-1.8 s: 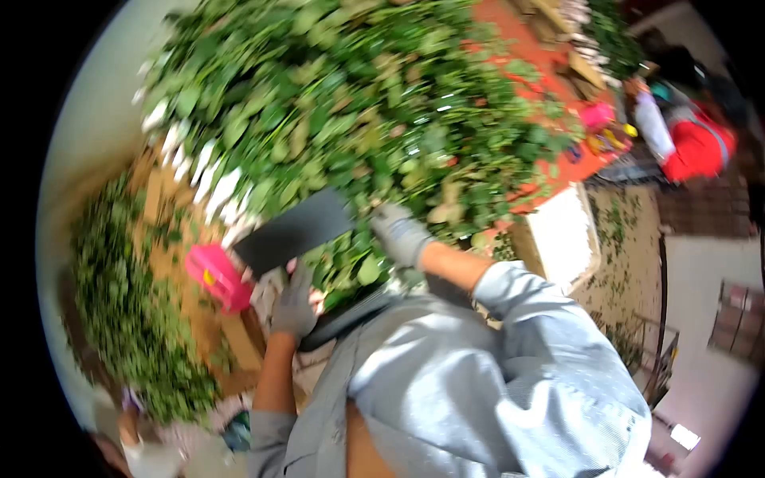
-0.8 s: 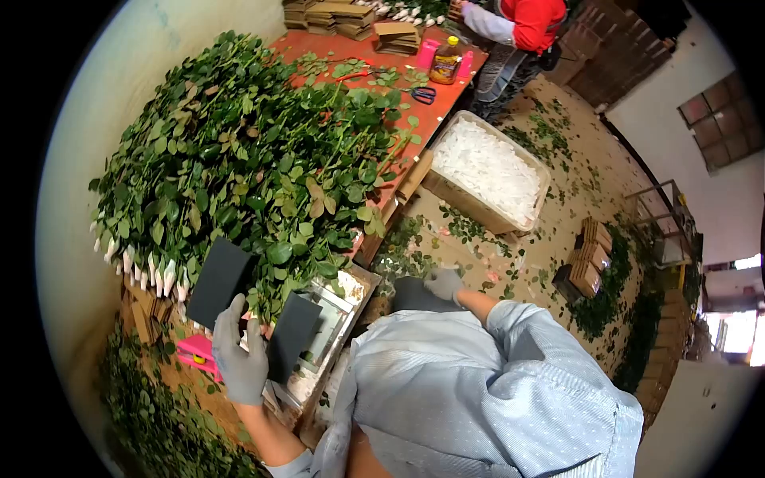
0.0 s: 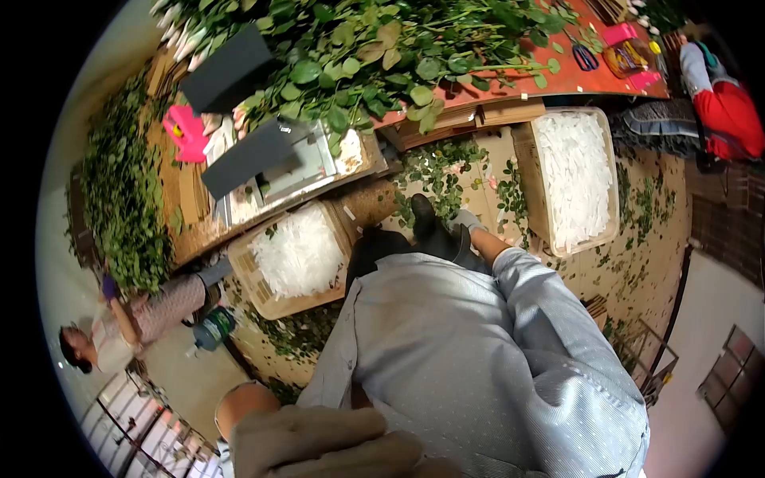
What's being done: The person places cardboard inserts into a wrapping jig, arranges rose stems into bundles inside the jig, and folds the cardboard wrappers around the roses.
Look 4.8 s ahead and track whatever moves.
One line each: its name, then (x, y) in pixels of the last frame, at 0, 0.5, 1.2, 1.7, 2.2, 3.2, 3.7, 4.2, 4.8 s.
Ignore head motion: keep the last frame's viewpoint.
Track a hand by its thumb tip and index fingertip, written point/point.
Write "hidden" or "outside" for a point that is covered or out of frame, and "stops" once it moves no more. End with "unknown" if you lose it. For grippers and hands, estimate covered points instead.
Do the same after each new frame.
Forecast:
dark corrugated wrapper sheet: hidden hidden hidden (328, 199) (352, 294) (312, 359) (164, 313) (213, 310) (62, 232)
left hand: outside outside (341, 332)/(339, 319) (344, 322)/(340, 307) (339, 338)/(335, 319) (290, 406)/(271, 389) (236, 362)/(225, 345) (228, 380)/(225, 370) (134, 307)/(135, 291)
right hand: (444, 222)/(450, 222) (439, 235)/(443, 233) (340, 172)/(347, 166) (344, 206)/(351, 203) (361, 332)/(363, 320) (359, 354)/(363, 331) (266, 382)/(257, 355) (260, 350)/(251, 320) (80, 246)/(87, 233)

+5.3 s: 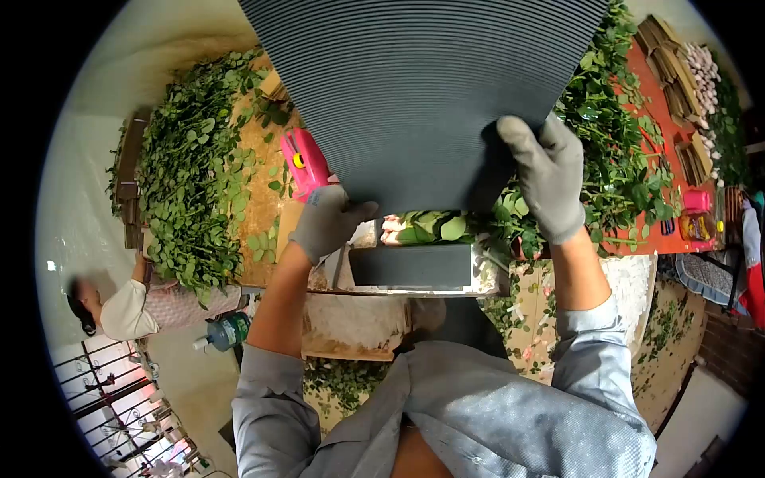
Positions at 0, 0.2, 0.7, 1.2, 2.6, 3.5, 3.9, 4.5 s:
dark corrugated wrapper sheet: (421, 102) (426, 105) (391, 130) (401, 128) (439, 235) (438, 180) (441, 168) (436, 173)
left hand: (370, 205)/(345, 220) (373, 207)/(359, 211) (370, 234)/(372, 217) (381, 237)/(373, 232) (386, 230)/(386, 235) (432, 153)/(429, 166) (419, 134)/(439, 85) (422, 131)/(433, 94)
right hand: (506, 117)/(496, 116) (498, 128)/(494, 128) (461, 155)/(458, 156) (465, 177)/(463, 175) (387, 214)/(381, 211) (400, 205)/(398, 192) (400, 205)/(399, 198) (401, 208)/(400, 201)

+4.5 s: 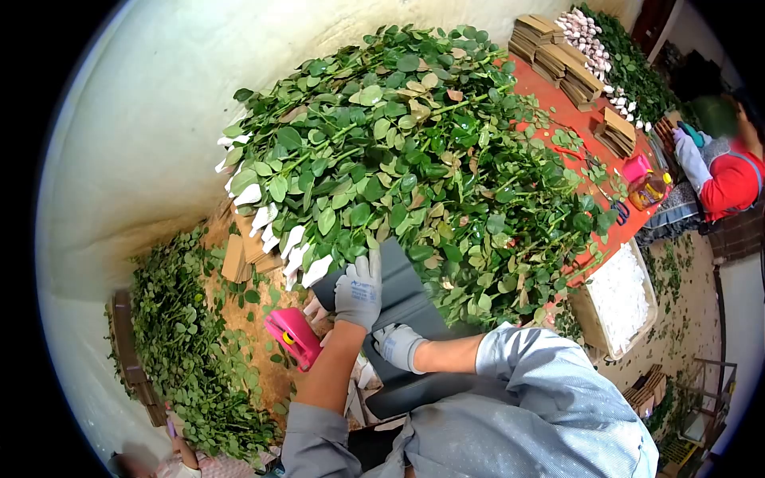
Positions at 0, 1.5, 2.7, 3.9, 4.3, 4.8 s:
dark corrugated wrapper sheet: (403, 313) (407, 318) (391, 352) (401, 337) (403, 341) (408, 353)
brown cardboard insert: hidden hidden (296, 403) (389, 355) stops
left hand: (376, 286)/(369, 252) (382, 286)/(374, 284) (327, 386)/(306, 379) (385, 364)/(387, 355) (385, 363)/(383, 356) (407, 400)/(398, 378)
right hand: (389, 350)/(385, 343) (388, 349)/(387, 344) (395, 348)/(382, 338) (405, 351)/(388, 336) (383, 340)/(397, 343) (387, 336)/(398, 334)

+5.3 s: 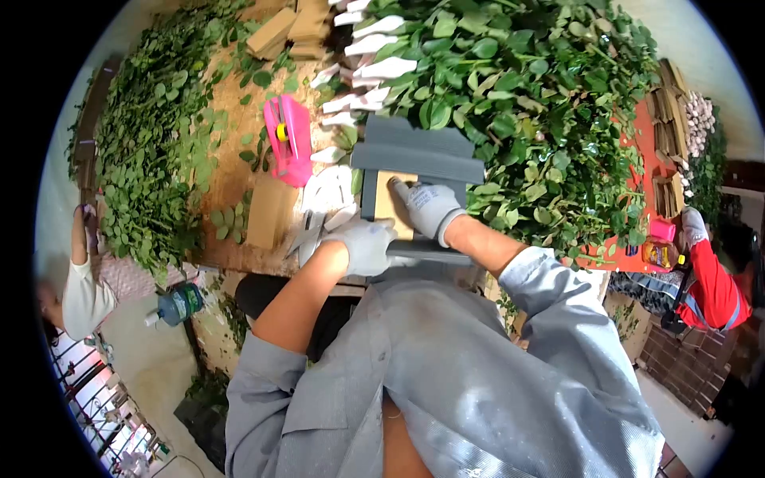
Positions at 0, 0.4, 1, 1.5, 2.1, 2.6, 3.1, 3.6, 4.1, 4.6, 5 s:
dark corrugated wrapper sheet: (424, 197) (432, 212) (430, 206) (432, 205) (427, 185) (419, 180) (419, 183) (424, 196) stops
pale pink rose stem: hidden hidden (510, 5) hidden (447, 216) (437, 218) (435, 219) (433, 238) (426, 237) (426, 241) (432, 241)
white mesh bud sleeve: hidden outside outside hidden (385, 200) (377, 192) (381, 201) (383, 231) (367, 229) (340, 216) (340, 216)
left hand: (405, 263)/(391, 240) (389, 260)/(392, 237) (387, 258)/(385, 239) (391, 259)/(392, 236) (389, 258)/(386, 243) (387, 261)/(388, 240) (390, 260)/(388, 240) (372, 231)/(371, 222) (346, 227)/(342, 224) (377, 267)/(383, 235) (385, 258)/(395, 238)
right hand: (408, 207)/(401, 187) (419, 118)/(421, 110) outside unknown

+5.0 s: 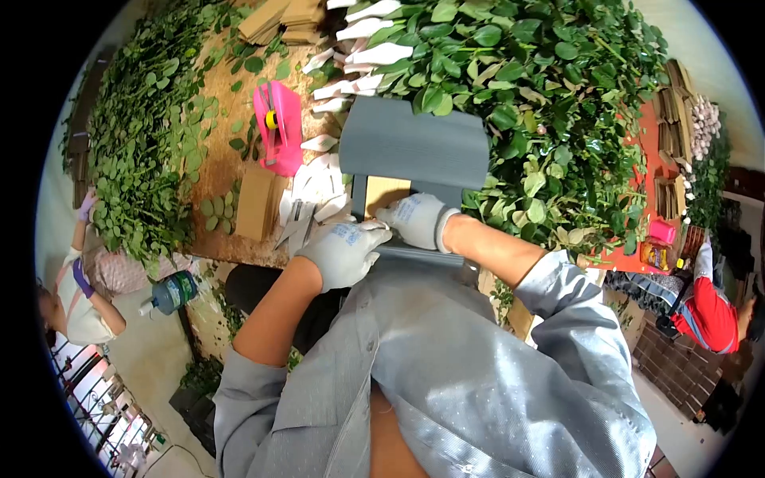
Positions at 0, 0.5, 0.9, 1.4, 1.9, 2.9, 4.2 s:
dark corrugated wrapper sheet: (418, 183) (419, 171) (426, 182) (419, 183) (421, 170) (434, 194) (424, 179)
left hand: (374, 254)/(386, 233) (368, 249)/(377, 240) (368, 248)/(376, 242) (368, 248)/(379, 240) (366, 249)/(373, 245) (370, 253)/(385, 238) (371, 252)/(381, 241)
right hand: (392, 224)/(384, 221) (409, 154)/(393, 121) (384, 161)/(393, 147) (396, 141)/(387, 119) (390, 201)/(384, 182) (416, 128)/(414, 108) (526, 10)/outside

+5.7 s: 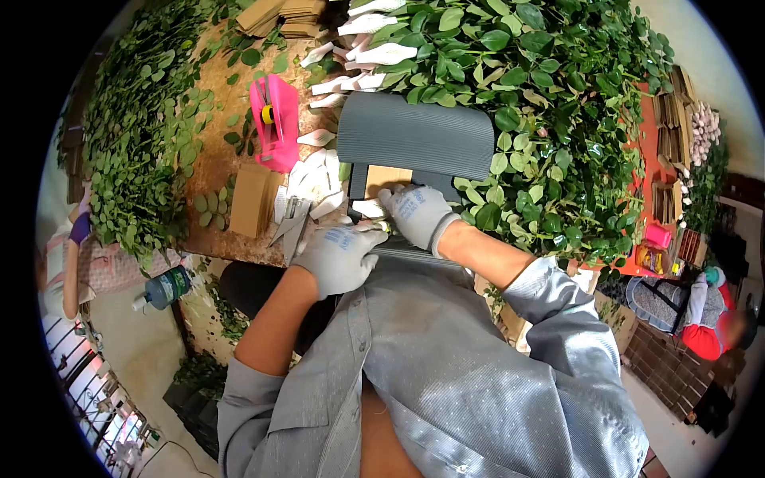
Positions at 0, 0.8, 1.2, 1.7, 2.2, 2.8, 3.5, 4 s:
pale pink rose stem: hidden (390, 230) (390, 230) (391, 227) (410, 229) (403, 228) hidden hidden
pale pink rose stem: (424, 213) (424, 214) (421, 214) (419, 211) (430, 222) (431, 235) (493, 272) (486, 266)
white mesh bud sleeve: (368, 208) (369, 209) (327, 206) (280, 204) stops
left hand: (368, 248)/(379, 232) (348, 211)/(350, 204) (294, 201)/(286, 193) (375, 263)/(380, 238) (373, 264)/(377, 243) (386, 263)/(389, 220) (463, 289)/(470, 237) (457, 287)/(450, 242)
right hand: (397, 210)/(388, 199) (397, 207)/(390, 195) (396, 207)/(390, 196) (404, 208)/(393, 193) (424, 236)/(416, 193) (433, 237)/(418, 209) (472, 254)/(469, 228) (474, 257)/(460, 230)

